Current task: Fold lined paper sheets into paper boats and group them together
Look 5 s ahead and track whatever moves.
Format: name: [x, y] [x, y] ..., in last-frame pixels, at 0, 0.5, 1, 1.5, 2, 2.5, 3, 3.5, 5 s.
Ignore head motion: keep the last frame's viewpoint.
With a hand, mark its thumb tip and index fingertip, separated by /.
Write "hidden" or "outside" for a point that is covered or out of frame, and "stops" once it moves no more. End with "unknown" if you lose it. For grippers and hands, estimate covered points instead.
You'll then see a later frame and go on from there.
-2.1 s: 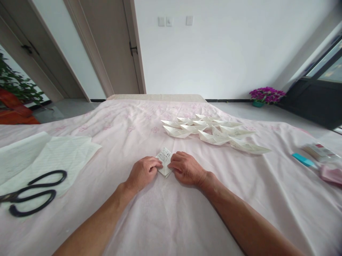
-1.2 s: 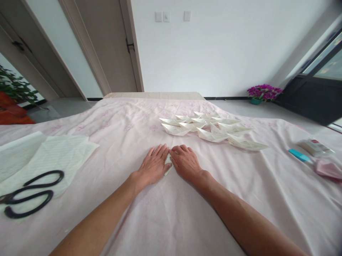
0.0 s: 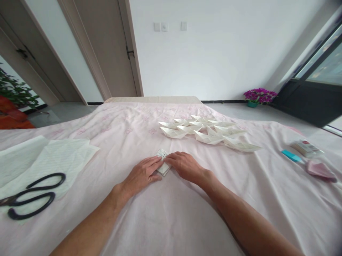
folded lined paper (paper boat): [163, 162] [161, 158] [159, 154] [166, 157] [168, 161] [161, 155] stops
left hand: [161, 177]/[164, 162] [152, 165]/[161, 159] [149, 151]/[149, 146] [163, 162]/[166, 152] [169, 165]/[169, 152] [173, 173]/[171, 156] [163, 171]/[172, 167] [161, 164]/[158, 158] [152, 161]/[155, 161]
right hand: [174, 164]/[165, 163] [171, 162]/[165, 160] [171, 152]/[166, 154] [173, 155]/[170, 147] [171, 157]/[171, 157] [173, 155]/[171, 154] [175, 153]/[176, 159] [168, 163]/[168, 167] [165, 161]/[163, 161]

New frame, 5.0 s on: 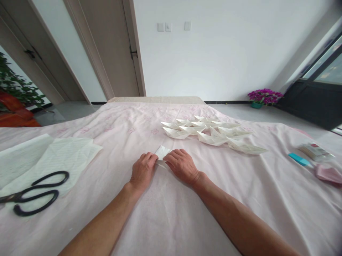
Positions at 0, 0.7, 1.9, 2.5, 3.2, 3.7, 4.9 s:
folded lined paper (paper boat): [161, 156] [165, 159] [165, 158] [165, 159] [166, 158] [166, 158] [169, 161]
left hand: [154, 161]/[157, 161] [153, 159]/[154, 160] [155, 155]/[151, 157] [156, 154]/[152, 155] [155, 155]/[151, 157] [154, 154]/[152, 157] [160, 158]/[169, 154]
right hand: [167, 162]/[166, 161] [176, 157]/[176, 159] [175, 153]/[180, 156] stops

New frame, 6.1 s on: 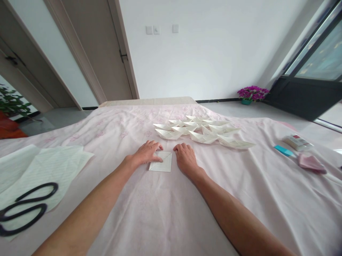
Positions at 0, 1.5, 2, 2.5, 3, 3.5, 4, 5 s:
folded lined paper (paper boat): [161, 161] [162, 157] [161, 155] [160, 155] [161, 155] [164, 155] stops
left hand: [161, 161]/[162, 151] [156, 161]/[159, 162] [153, 160]/[153, 163] [151, 160]/[150, 162] [151, 158]/[156, 152] [159, 163]/[165, 155] [159, 157]/[163, 155] [157, 159]/[161, 153]
right hand: [178, 150]/[175, 150] [169, 160]/[167, 161] [170, 155]/[172, 157] [169, 153]/[173, 155] [169, 152]/[172, 154] [169, 152]/[172, 153] [172, 151]/[173, 152] [172, 151]/[174, 153]

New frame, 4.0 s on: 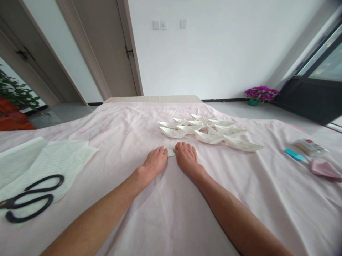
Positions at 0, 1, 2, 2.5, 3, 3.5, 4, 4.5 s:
left hand: [163, 155]/[167, 153] [161, 157]/[165, 152] [161, 152]/[166, 146] [162, 151]/[167, 147] [158, 157]/[166, 151] [159, 158]/[166, 153] [160, 160]/[167, 157] [159, 159]/[167, 156]
right hand: [176, 150]/[178, 151] [177, 150]/[178, 152] [170, 152]/[170, 147] [174, 154]/[169, 148] [176, 155]/[170, 152] [170, 161]/[167, 158] stops

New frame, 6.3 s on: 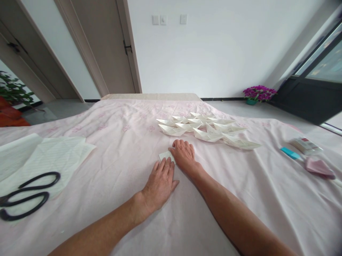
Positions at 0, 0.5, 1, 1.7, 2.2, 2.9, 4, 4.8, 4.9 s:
folded lined paper (paper boat): [166, 156] [169, 157] [165, 154] [167, 153] [162, 151] [164, 151] [162, 146] stops
left hand: [177, 179]/[176, 164] [170, 168]/[173, 155] [159, 158]/[161, 150] [161, 155]/[159, 154] [157, 150]/[158, 143] [159, 151]/[162, 148] [145, 144]/[146, 144] stops
right hand: [172, 149]/[175, 147] [173, 148]/[172, 147] [171, 152]/[170, 149] [171, 153]/[170, 144] [169, 151]/[167, 151] [168, 150]/[164, 148] [178, 143]/[177, 145] [173, 144]/[177, 142] [170, 146]/[174, 142]

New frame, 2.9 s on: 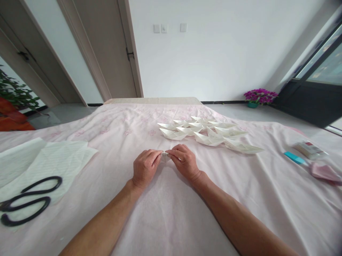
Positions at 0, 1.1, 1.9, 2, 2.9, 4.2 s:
left hand: [160, 155]/[163, 153] [146, 148]/[147, 149] [144, 147]/[146, 150] [144, 148]/[146, 150] [161, 153]/[162, 150] [156, 155]/[154, 147]
right hand: [169, 154]/[165, 152] [179, 147]/[178, 149] [174, 148]/[178, 146] [171, 151]/[174, 146] [172, 150]/[177, 150] [174, 150]/[177, 158]

